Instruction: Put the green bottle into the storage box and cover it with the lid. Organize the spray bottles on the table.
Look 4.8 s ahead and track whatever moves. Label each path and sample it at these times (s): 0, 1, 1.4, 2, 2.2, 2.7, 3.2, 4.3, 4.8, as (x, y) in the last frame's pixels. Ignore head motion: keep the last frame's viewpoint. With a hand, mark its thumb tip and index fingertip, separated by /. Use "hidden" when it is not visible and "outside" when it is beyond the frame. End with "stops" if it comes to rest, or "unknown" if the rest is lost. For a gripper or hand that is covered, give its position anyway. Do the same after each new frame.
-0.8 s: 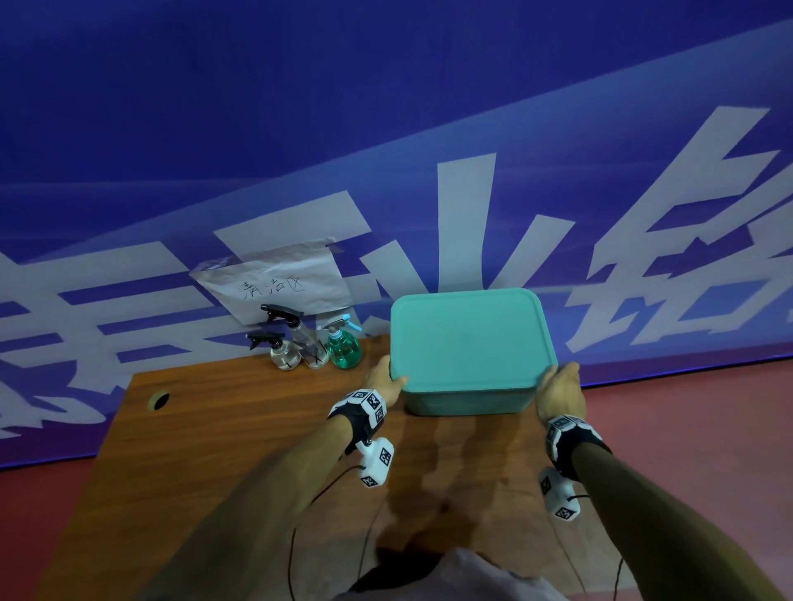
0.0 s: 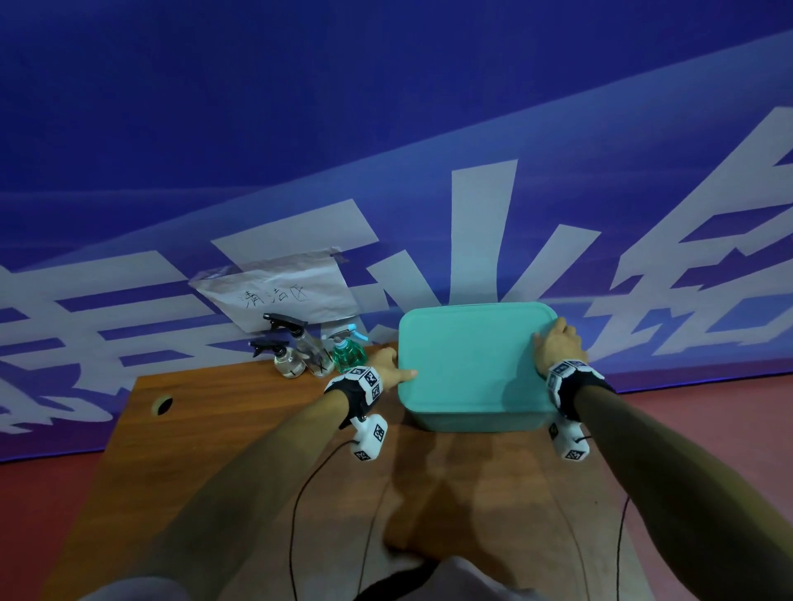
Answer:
left hand: (416, 372)/(402, 367) (427, 315)/(428, 313) (421, 319)/(419, 310) (410, 317)/(413, 314) (413, 316)/(415, 315) (419, 320)/(417, 319) (419, 370)/(413, 345) (348, 362)/(334, 350) (344, 360)/(340, 353)
right hand: (537, 336)/(558, 330) (527, 301)/(533, 303) (526, 291)/(539, 296) (524, 290)/(538, 301) (525, 290)/(539, 302) (522, 305)/(531, 304) (504, 333)/(517, 294) unknown

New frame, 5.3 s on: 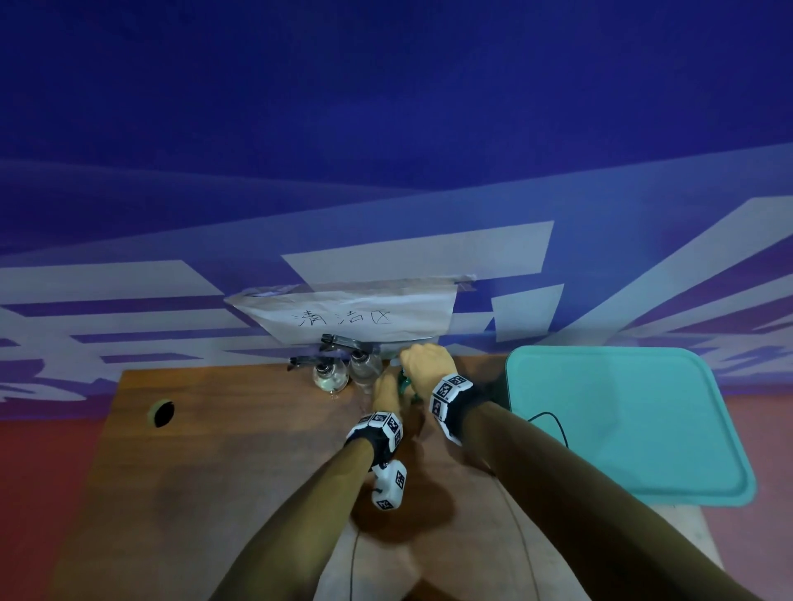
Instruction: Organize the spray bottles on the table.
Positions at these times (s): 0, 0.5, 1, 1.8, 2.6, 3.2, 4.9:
left hand: (403, 381)/(406, 380) (408, 383)/(409, 378) (412, 387)/(412, 382) (373, 375)/(355, 361) (358, 377)/(352, 364) (362, 379)/(357, 373) (320, 376)/(326, 378)
right hand: (417, 384)/(413, 361) (415, 370)/(411, 359) (416, 372)/(411, 358) (365, 365)/(368, 337) (360, 359)/(354, 347) (355, 353)/(356, 346) (334, 381)/(326, 357)

